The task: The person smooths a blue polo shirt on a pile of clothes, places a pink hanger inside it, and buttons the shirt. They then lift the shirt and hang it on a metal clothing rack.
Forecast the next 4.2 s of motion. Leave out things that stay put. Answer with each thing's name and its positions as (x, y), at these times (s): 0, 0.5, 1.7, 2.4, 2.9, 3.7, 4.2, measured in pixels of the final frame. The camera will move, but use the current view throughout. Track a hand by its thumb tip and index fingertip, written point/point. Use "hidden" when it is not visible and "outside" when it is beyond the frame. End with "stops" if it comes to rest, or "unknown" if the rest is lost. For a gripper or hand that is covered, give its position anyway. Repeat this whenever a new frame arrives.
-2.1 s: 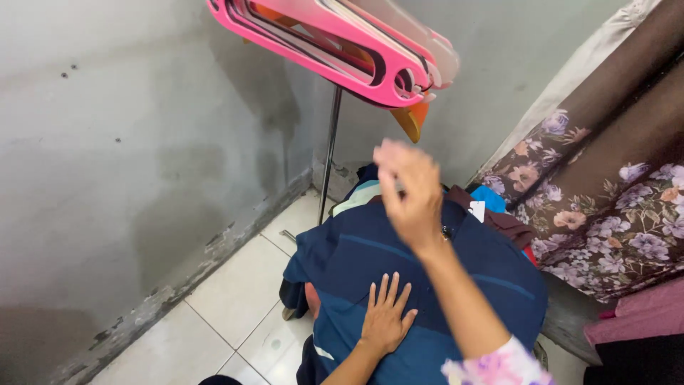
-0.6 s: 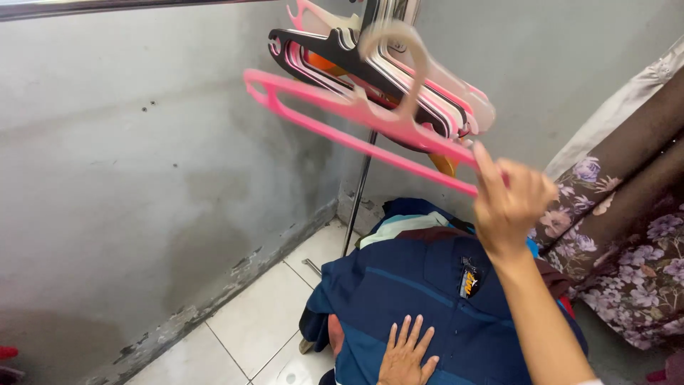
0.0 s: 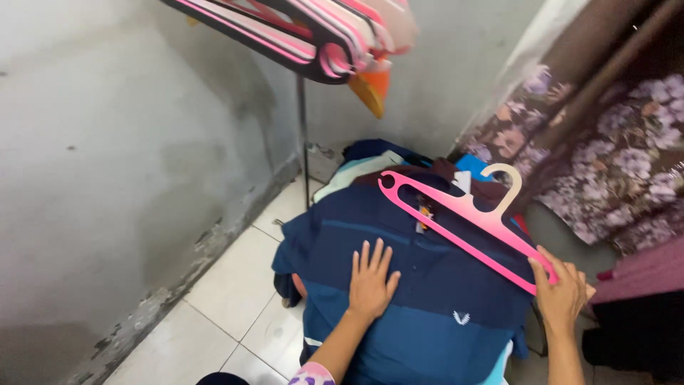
pink plastic hanger with cream hook: (481, 225) (497, 244) (407, 230) (397, 220) stops
blue striped polo shirt: (411, 283) (408, 282) (398, 291) (402, 283) (400, 289) (403, 291) (407, 292)
left hand: (398, 273)/(388, 248) (386, 223)/(365, 212) (392, 236)/(371, 225) (411, 247)/(409, 242) (411, 254)/(405, 245) (411, 253)/(404, 245) (415, 258)/(409, 237)
right hand: (531, 264)/(540, 249) (547, 286)/(553, 269) (449, 252)/(445, 238) (415, 237)/(413, 222) (439, 267)/(446, 272) (458, 255)/(463, 258) (459, 252)/(459, 249)

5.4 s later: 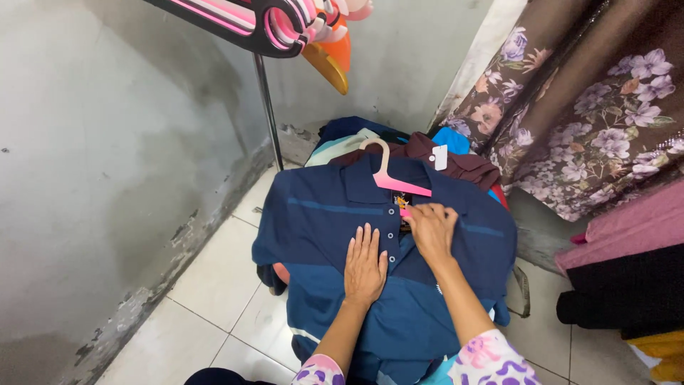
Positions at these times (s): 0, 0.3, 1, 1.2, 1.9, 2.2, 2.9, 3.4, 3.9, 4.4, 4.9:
pink plastic hanger with cream hook: (389, 183) (392, 174) (404, 166) (401, 162) (406, 168) stops
left hand: (385, 252)/(377, 230) (384, 252)/(378, 231) (385, 254)/(379, 232) (386, 253)/(379, 232) (403, 268)/(382, 238) (401, 287)/(398, 261) (393, 296)/(389, 271) (311, 284)/(305, 288) (323, 298)/(317, 290) (333, 252)/(333, 245) (322, 222)/(328, 220)
right hand: (404, 217)/(407, 210) (413, 201)/(419, 197) (407, 197)/(410, 192) (404, 193)/(409, 187) (411, 208)/(407, 207) (398, 237)/(398, 222) (440, 260)/(446, 243) (487, 291)/(491, 294) (512, 280)/(494, 273) (471, 277)/(469, 276) (469, 245)/(467, 254)

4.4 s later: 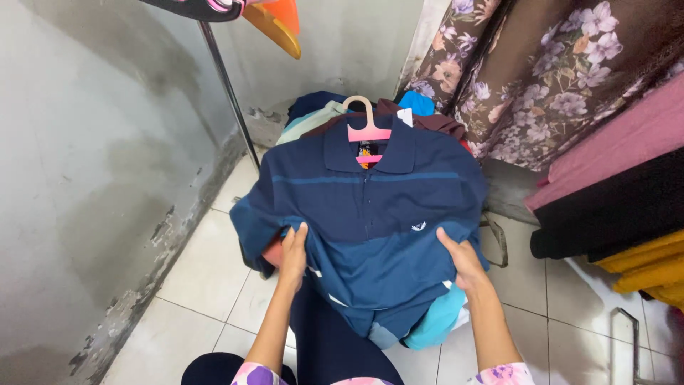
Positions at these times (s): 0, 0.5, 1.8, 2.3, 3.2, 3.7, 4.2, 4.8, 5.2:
blue striped polo shirt: (366, 230) (365, 228) (367, 220) (367, 200) (368, 208) (377, 214) (369, 261) (362, 216) (362, 221)
left hand: (305, 226)/(304, 219) (291, 198)/(296, 196) (308, 234)/(322, 247) (245, 161)/(260, 171) (351, 234)/(337, 203) (200, 260)/(192, 238) (133, 361)/(156, 327) (260, 236)/(252, 241) (250, 258)/(254, 259)
right hand: (441, 233)/(440, 233) (435, 203)/(435, 213) (454, 209)/(453, 208) (466, 142)/(495, 115) (460, 232)/(456, 221) (578, 238)/(575, 216) (660, 308)/(647, 291) (470, 204)/(472, 194) (471, 257)/(471, 254)

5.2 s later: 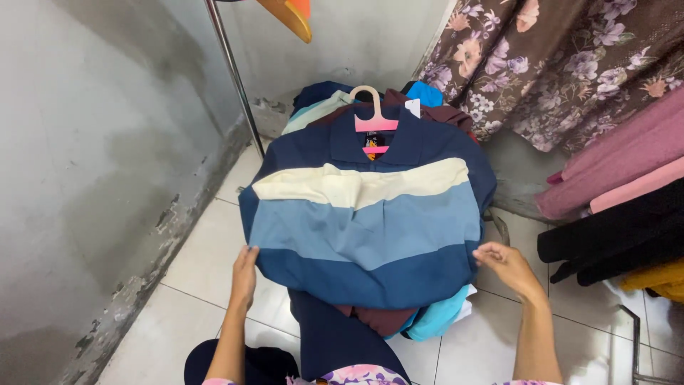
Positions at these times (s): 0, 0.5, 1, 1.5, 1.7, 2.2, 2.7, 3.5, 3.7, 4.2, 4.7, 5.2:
pink plastic hanger with cream hook: (376, 124) (376, 124) (376, 124) (376, 124) (376, 124) (371, 140) (370, 124) (374, 136) stops
blue striped polo shirt: (368, 212) (369, 243) (372, 239) (372, 238) (371, 242) (370, 240) (366, 229) (369, 238) stops
left hand: (254, 245)/(258, 246) (260, 350)/(250, 338) (329, 260)/(318, 233) (346, 271)/(349, 268) (374, 242)/(360, 213) (384, 267)/(375, 236) (380, 263)/(371, 235) (347, 219)/(353, 215) (358, 225)/(363, 223) (366, 233)/(367, 234) stops
right hand: (478, 250)/(477, 248) (499, 314)/(496, 303) (413, 252)/(411, 223) (415, 255)/(406, 244) (389, 218)/(394, 187) (378, 172)/(376, 164) (379, 137)/(378, 120) (363, 222)/(377, 218) (375, 220)/(381, 221) (371, 235)/(381, 235) (377, 235)/(381, 238) (380, 237)/(376, 232)

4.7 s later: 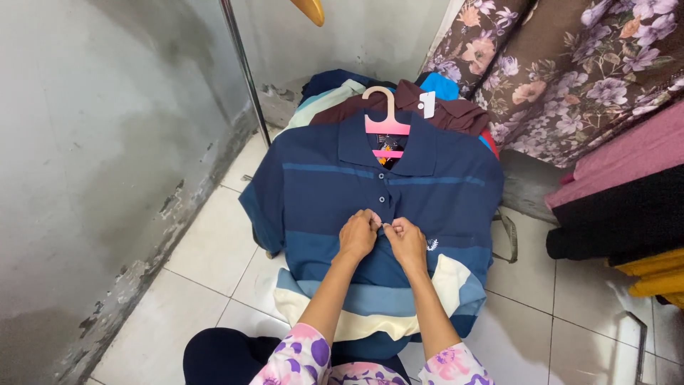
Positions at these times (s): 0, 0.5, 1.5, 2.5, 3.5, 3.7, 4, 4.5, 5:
left hand: (375, 226)/(376, 227) (375, 223)/(377, 224) (375, 222)/(374, 222) (374, 221)/(373, 221) (373, 198)/(377, 195) (377, 199)/(378, 199) (375, 198)/(376, 198) (383, 196)/(379, 197) (374, 197)/(373, 195)
right hand: (386, 229)/(390, 232) (389, 231)/(385, 226) (383, 230)/(384, 226) (384, 230)/(386, 225) (385, 204)/(388, 205) (386, 201)/(389, 202) (388, 201)/(387, 200) stops

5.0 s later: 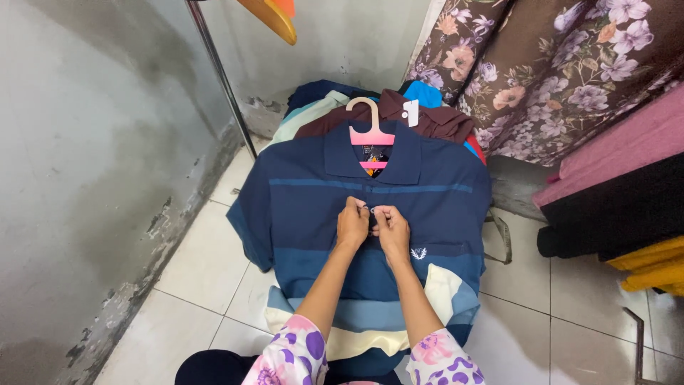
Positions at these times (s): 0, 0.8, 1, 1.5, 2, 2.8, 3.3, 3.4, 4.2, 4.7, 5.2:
left hand: (364, 210)/(363, 207) (365, 192)/(366, 189) (368, 192)/(364, 191) (368, 192)/(367, 192) (371, 191)/(366, 190) (370, 200)/(360, 185) (369, 206)/(357, 182) (366, 200)/(350, 177) (308, 168)/(282, 158) (333, 167)/(310, 151) (376, 222)/(357, 195)
right hand: (377, 213)/(374, 211) (375, 195)/(378, 195) (375, 196)/(378, 197) (376, 192)/(375, 189) (373, 196)/(372, 191) (368, 222)/(374, 194) (413, 190)/(423, 165) (416, 182)/(424, 157) (418, 178)/(425, 152) stops

